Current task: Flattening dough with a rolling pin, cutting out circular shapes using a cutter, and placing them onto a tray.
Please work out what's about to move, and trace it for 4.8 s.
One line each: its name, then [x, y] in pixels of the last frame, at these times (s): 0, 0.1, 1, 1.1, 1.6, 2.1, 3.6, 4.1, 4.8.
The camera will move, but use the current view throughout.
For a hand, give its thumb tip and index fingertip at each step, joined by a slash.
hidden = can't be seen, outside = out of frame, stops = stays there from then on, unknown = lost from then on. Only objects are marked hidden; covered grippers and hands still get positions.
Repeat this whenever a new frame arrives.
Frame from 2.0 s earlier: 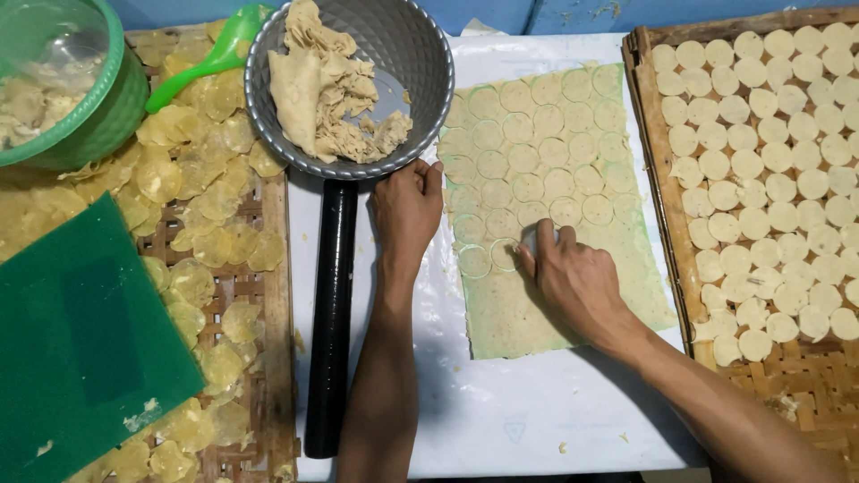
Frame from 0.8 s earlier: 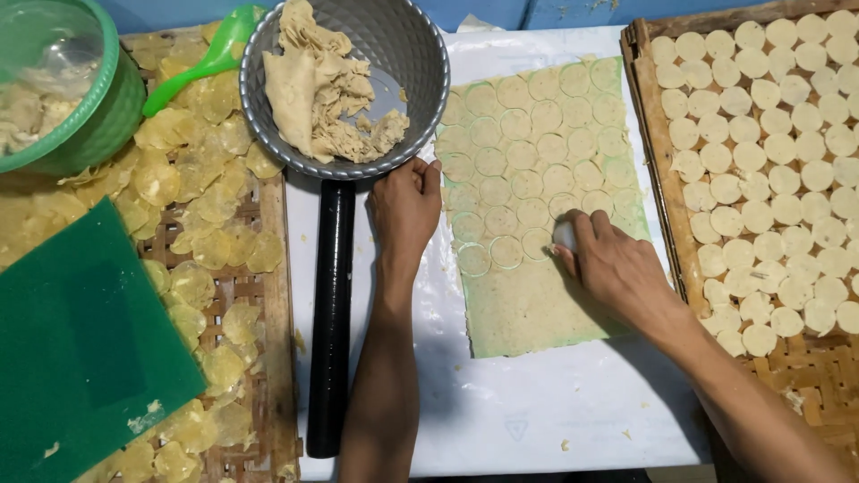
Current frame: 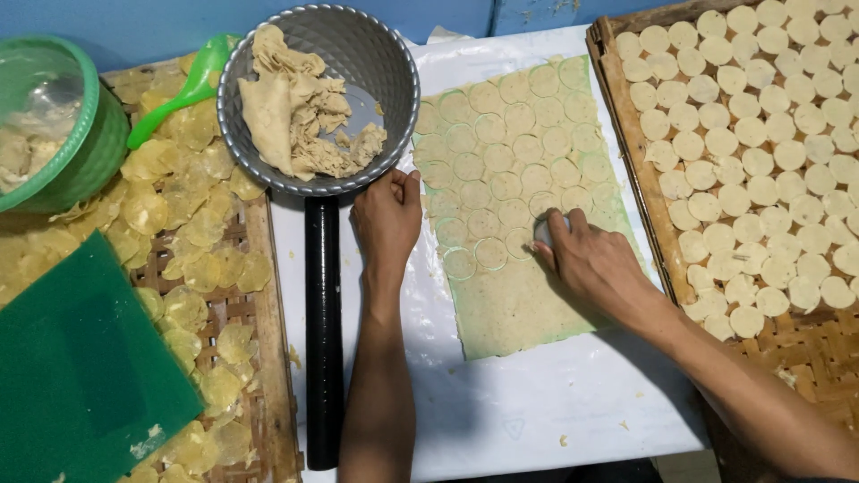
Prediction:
small white round cutter: [546, 232] [552, 235] [580, 228] [580, 226] [620, 226] [613, 229] [436, 296] [435, 290] [549, 373]
left hand: [414, 182]/[411, 194] [414, 182]/[411, 194] [415, 183]/[413, 197] [415, 183]/[413, 197] [415, 181]/[412, 202] [417, 179]/[412, 198] [402, 169]/[407, 147] [401, 166]/[405, 145] [411, 167]/[416, 141]
right hand: [540, 240]/[551, 220] [546, 245]/[554, 228] [576, 241]/[585, 217] [577, 236]/[589, 216] [614, 237]/[635, 209] [603, 235]/[631, 231] [426, 311]/[444, 273] [427, 299]/[447, 268] [544, 389]/[561, 365]

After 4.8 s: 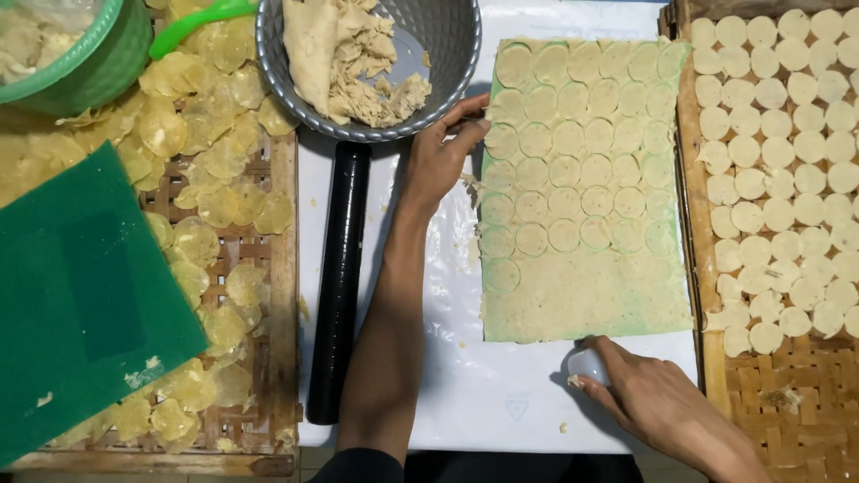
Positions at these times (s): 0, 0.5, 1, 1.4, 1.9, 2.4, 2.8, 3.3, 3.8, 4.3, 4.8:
small white round cutter: [585, 366] [568, 287] [533, 243] [530, 240] [547, 244] [566, 245] [567, 242] [565, 248] [605, 248] [593, 237] [614, 251]
green mat with flattened dough: [587, 189] [580, 160] [580, 161] [576, 160] [572, 166] [572, 168] [574, 169] [574, 173] [568, 174] [557, 170] [573, 174]
left hand: [484, 129]/[490, 100] [478, 126]/[476, 91] [477, 126]/[474, 91] [475, 129]/[474, 91] [471, 131]/[470, 96] [473, 133]/[472, 95] [475, 132]/[473, 96] [484, 132]/[475, 95] [481, 135]/[472, 98] [474, 133]/[465, 96] [476, 154]/[471, 97]
right hand: [581, 382]/[597, 359] [556, 302]/[582, 263] [521, 252]/[545, 225] [519, 246]/[544, 228] [539, 254]/[553, 224] [552, 252]/[578, 226] [554, 248]/[580, 230] [561, 260]/[568, 232] [600, 258]/[609, 226] [590, 249]/[602, 228] [612, 260]/[623, 236]

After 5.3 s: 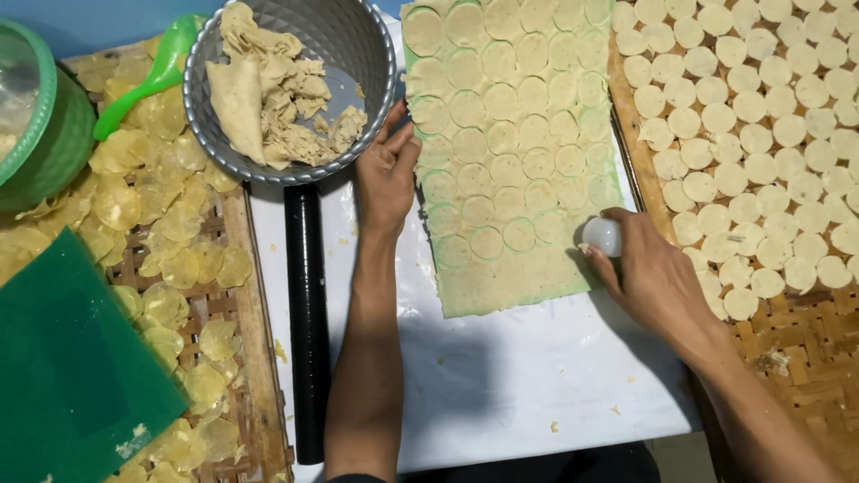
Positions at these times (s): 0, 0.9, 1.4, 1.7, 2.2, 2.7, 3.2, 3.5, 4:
small white round cutter: [601, 236] [580, 225] [623, 217] [619, 232] [610, 234] [639, 255] [624, 268] [629, 270] [608, 279]
green mat with flattened dough: [518, 150] [508, 153] [513, 166] [512, 166] [509, 163] [512, 166] [512, 163] [510, 167] [516, 172]
left hand: [417, 145]/[401, 106] [416, 144]/[406, 106] [413, 151]/[404, 115] [415, 153]/[406, 118] [414, 150]/[406, 113] [414, 154]/[407, 115] [415, 151]/[409, 113] [415, 154]/[407, 118] [425, 162]/[418, 126]
right hand: [593, 248]/[618, 216] [570, 232]/[596, 213] [619, 230]/[636, 203] [612, 243]/[636, 210] [607, 244]/[628, 220] [635, 269]/[649, 238] [612, 278]/[642, 262] [622, 277]/[644, 257] [599, 285]/[626, 260]

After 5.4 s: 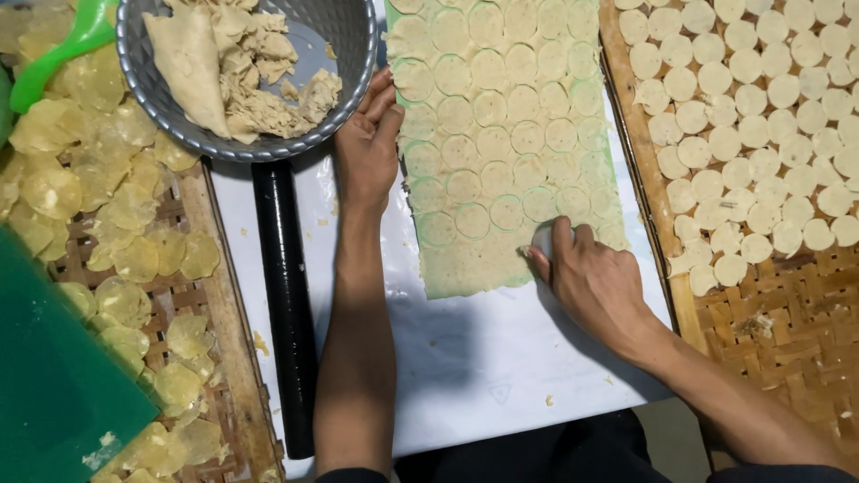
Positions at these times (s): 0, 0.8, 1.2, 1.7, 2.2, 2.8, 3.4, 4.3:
small white round cutter: [545, 241] [550, 241] [515, 247] [515, 253] [485, 258] [473, 253] [449, 261] [447, 263]
right hand: [531, 246]/[568, 239] [543, 252]/[566, 226] [501, 252]/[539, 240] [504, 264]/[526, 230] [475, 274]/[499, 234] [465, 266]/[488, 232] [435, 278]/[451, 235] [447, 283]/[453, 246]

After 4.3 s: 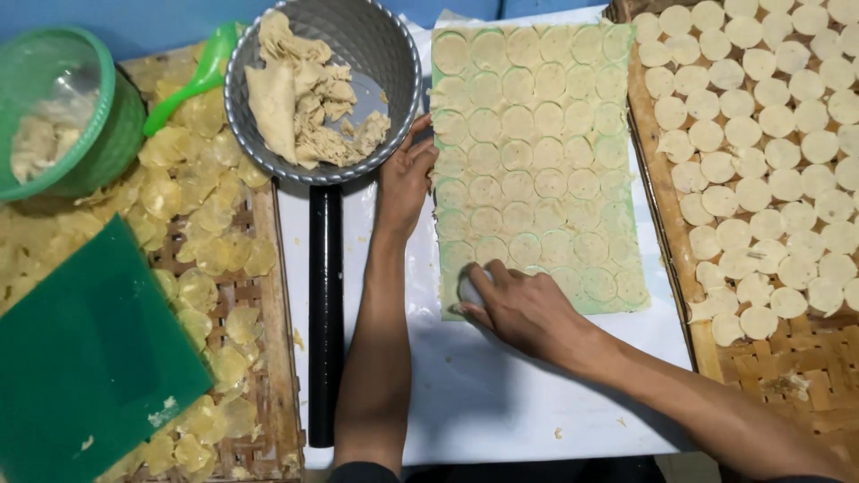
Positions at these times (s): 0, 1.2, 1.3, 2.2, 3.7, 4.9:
small white round cutter: [471, 287] [635, 242] [611, 249] [600, 248] stops
green mat with flattened dough: [537, 169] [413, 202] [384, 194] outside [836, 367] [846, 370]
round dough disc: [451, 192] [451, 192] [451, 192] [451, 192] [451, 192] [695, 399]
left hand: [431, 155]/[428, 119] [320, 284]/[316, 273] [256, 229]/[278, 193] [736, 357]/[746, 357] [681, 371]/[682, 337] [684, 376]/[684, 343]
right hand: [469, 303]/[476, 271] [657, 260]/[675, 219] [632, 271]/[647, 237] outside [838, 443]/[848, 426] [838, 452]/[836, 448]

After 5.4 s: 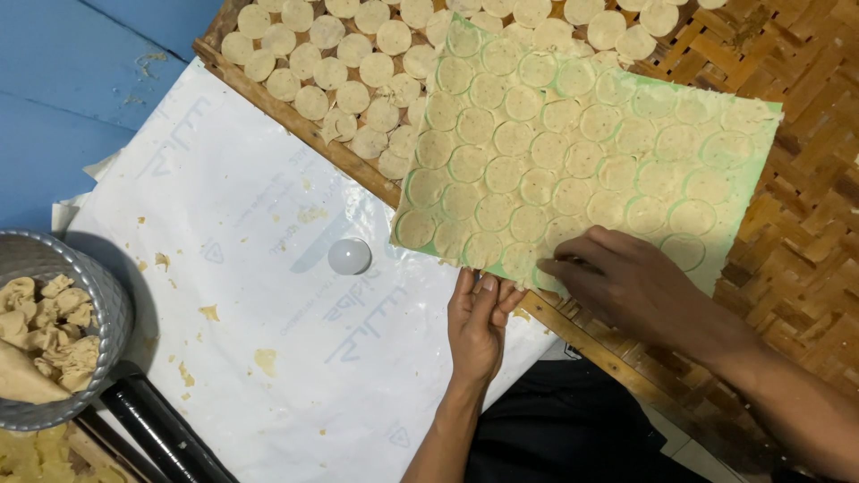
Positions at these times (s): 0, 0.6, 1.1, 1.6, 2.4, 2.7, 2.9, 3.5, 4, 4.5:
green mat with flattened dough: [580, 169] [577, 174] [577, 179] [563, 187] [572, 178] [573, 169] [575, 166] [574, 167] [568, 174] [569, 176]
round dough disc: [550, 271] [554, 271] [577, 225] outside hidden hidden hidden hidden hidden hidden
round dough disc: [600, 281] [600, 281] [600, 281] [600, 281] [600, 281] [600, 281] [600, 281] [516, 262] outside hidden
left hand: [491, 284]/[492, 257] [491, 284]/[490, 274] [494, 283]/[489, 285] [495, 281]/[491, 257] [496, 277]/[496, 274] [501, 272]/[500, 266] [499, 272]/[496, 266] [500, 272]/[497, 269] [496, 273]/[496, 267] [494, 274]/[492, 273]
right hand: [575, 286]/[547, 265] [566, 285]/[559, 272] [592, 226]/[575, 216] outside outside [577, 198]/[565, 190] [540, 256]/[514, 235] [535, 255]/[530, 242] outside unknown

